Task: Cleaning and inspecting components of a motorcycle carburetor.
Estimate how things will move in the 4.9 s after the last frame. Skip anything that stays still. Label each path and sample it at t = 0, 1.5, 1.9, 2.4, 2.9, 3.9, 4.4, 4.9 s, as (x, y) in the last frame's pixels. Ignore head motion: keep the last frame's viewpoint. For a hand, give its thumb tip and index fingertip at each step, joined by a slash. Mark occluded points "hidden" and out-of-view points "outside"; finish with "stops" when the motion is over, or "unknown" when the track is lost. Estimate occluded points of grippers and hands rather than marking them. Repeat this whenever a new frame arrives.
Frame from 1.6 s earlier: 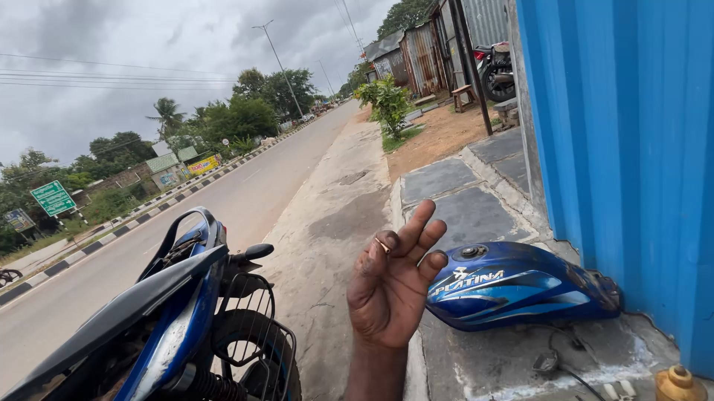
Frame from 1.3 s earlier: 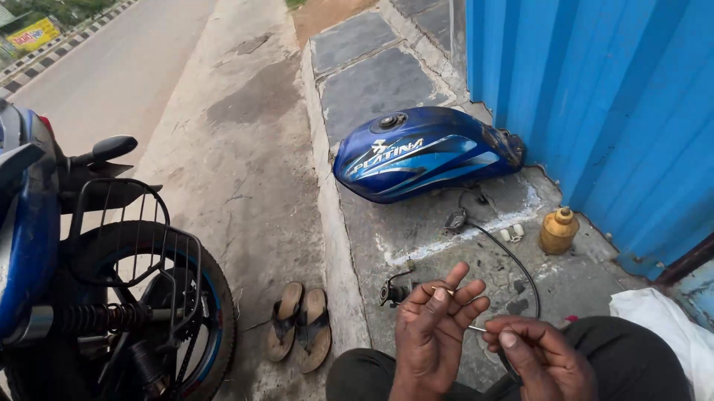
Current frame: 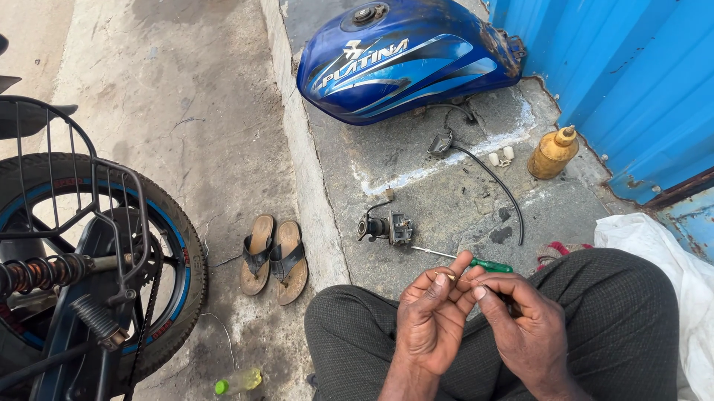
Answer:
small brass carburetor jet: (451, 276) (456, 280) (457, 281) (456, 282) (457, 282) (462, 286) (465, 289) (466, 292)
left hand: (442, 275)/(448, 276) (446, 280)/(454, 280) (449, 281)/(456, 280) (449, 282)/(457, 283) (450, 283)/(455, 284) (451, 285)/(454, 285) (455, 289)/(457, 287) (457, 290)/(460, 288)

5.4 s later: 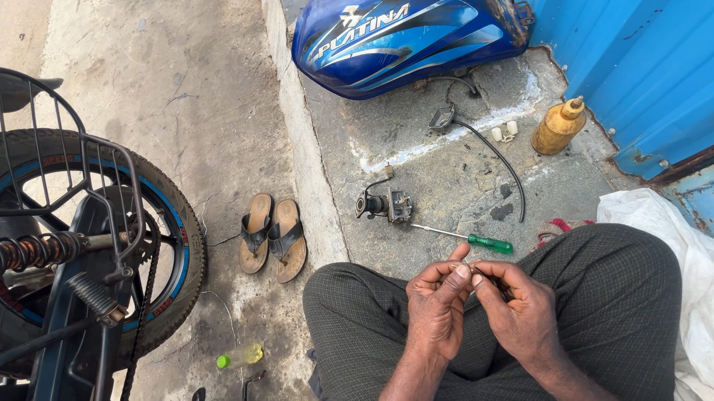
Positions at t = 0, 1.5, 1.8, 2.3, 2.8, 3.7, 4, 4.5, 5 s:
black and red switch with thin wire: (503, 290) hidden hidden (491, 303) hidden hidden hidden hidden hidden

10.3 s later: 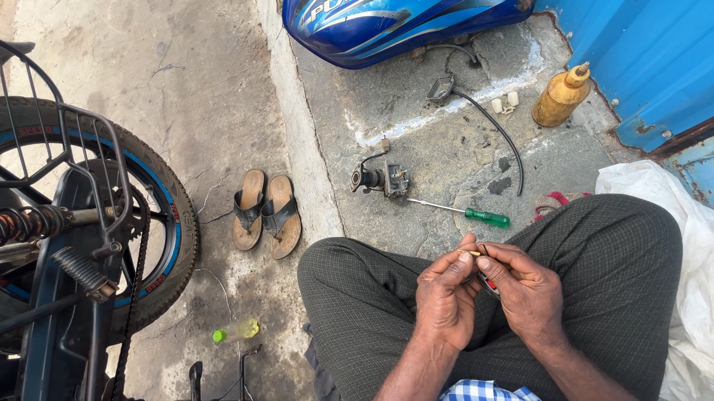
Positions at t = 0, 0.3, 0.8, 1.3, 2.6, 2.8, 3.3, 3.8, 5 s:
small brass carburetor jet: (472, 253) (474, 253) (474, 261) (478, 260) (476, 261) (469, 258) (450, 274) hidden hidden
black and red switch with thin wire: (490, 283) (491, 284) (493, 288) (498, 289) (501, 290) (506, 288) (513, 294) (507, 296) (527, 282)
left hand: (464, 255)/(473, 247) (466, 258)/(475, 250) (473, 268)/(477, 261) (474, 266)/(479, 259) (470, 266)/(480, 264) (464, 261)/(476, 255) (446, 275)/(452, 263) (485, 276)/(490, 276) (434, 281)/(437, 293)
right hand: (483, 265)/(481, 251) (485, 263)/(482, 252) (487, 269)/(480, 259) (499, 265)/(484, 252) (501, 266)/(489, 259) (508, 262)/(495, 258) (510, 272)/(499, 267) (500, 278)/(488, 268) (505, 279)/(503, 280)

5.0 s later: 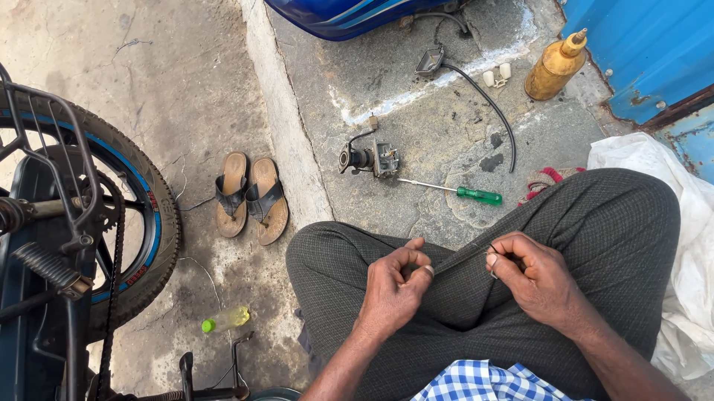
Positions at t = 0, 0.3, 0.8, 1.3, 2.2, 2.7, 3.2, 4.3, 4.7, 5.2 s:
black and red switch with thin wire: (513, 263) (506, 266) (511, 265) (514, 286) (489, 255) (475, 237) (486, 220) (480, 196) (464, 179) hidden
left hand: (421, 265)/(424, 277) (476, 268)/(473, 255) (469, 261)/(475, 261) (454, 249)/(459, 249) (476, 254)/(480, 257) (421, 206)/(427, 208) (452, 206)/(455, 192) (441, 176)/(444, 175) (427, 146)/(432, 147) (424, 142)/(427, 128)
right hand: (491, 261)/(490, 262) (489, 264)/(485, 265) (490, 263)/(484, 262) (498, 256)/(491, 261) (491, 261)/(484, 260) (460, 208)/(453, 211) (462, 194)/(458, 205) (452, 173)/(449, 184) (444, 149)/(436, 163) (441, 149)/(434, 152)

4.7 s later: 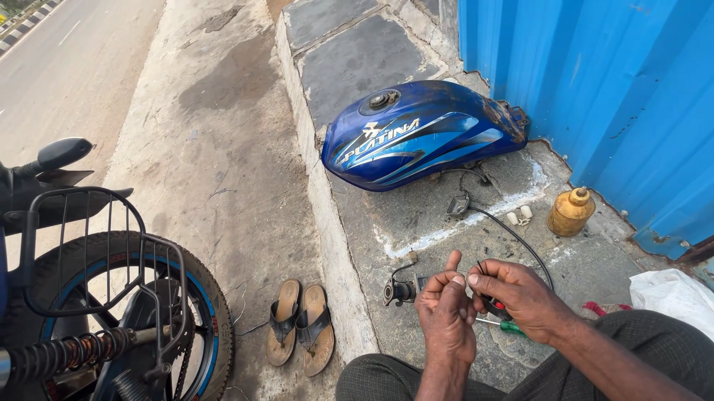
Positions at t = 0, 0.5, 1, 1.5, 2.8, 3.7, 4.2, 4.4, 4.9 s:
black and red switch with thin wire: (496, 306) hidden hidden hidden (505, 313) (503, 304) (503, 301) (504, 312) (497, 322)
left hand: (459, 277)/(463, 278) (456, 273)/(457, 260) (457, 271)/(458, 257) (455, 269)/(457, 254) (467, 287)/(471, 284) (465, 287)/(470, 285) (446, 289)/(448, 289) (433, 293)/(436, 282) (434, 300)/(424, 277)
right hand: (474, 279)/(469, 290) (472, 278)/(466, 280) (478, 279)/(471, 275) (480, 277)/(475, 275) (484, 280)/(479, 288) (489, 277)/(479, 280) (489, 277)/(483, 272) (487, 290)/(478, 288) (469, 317)/(469, 324)

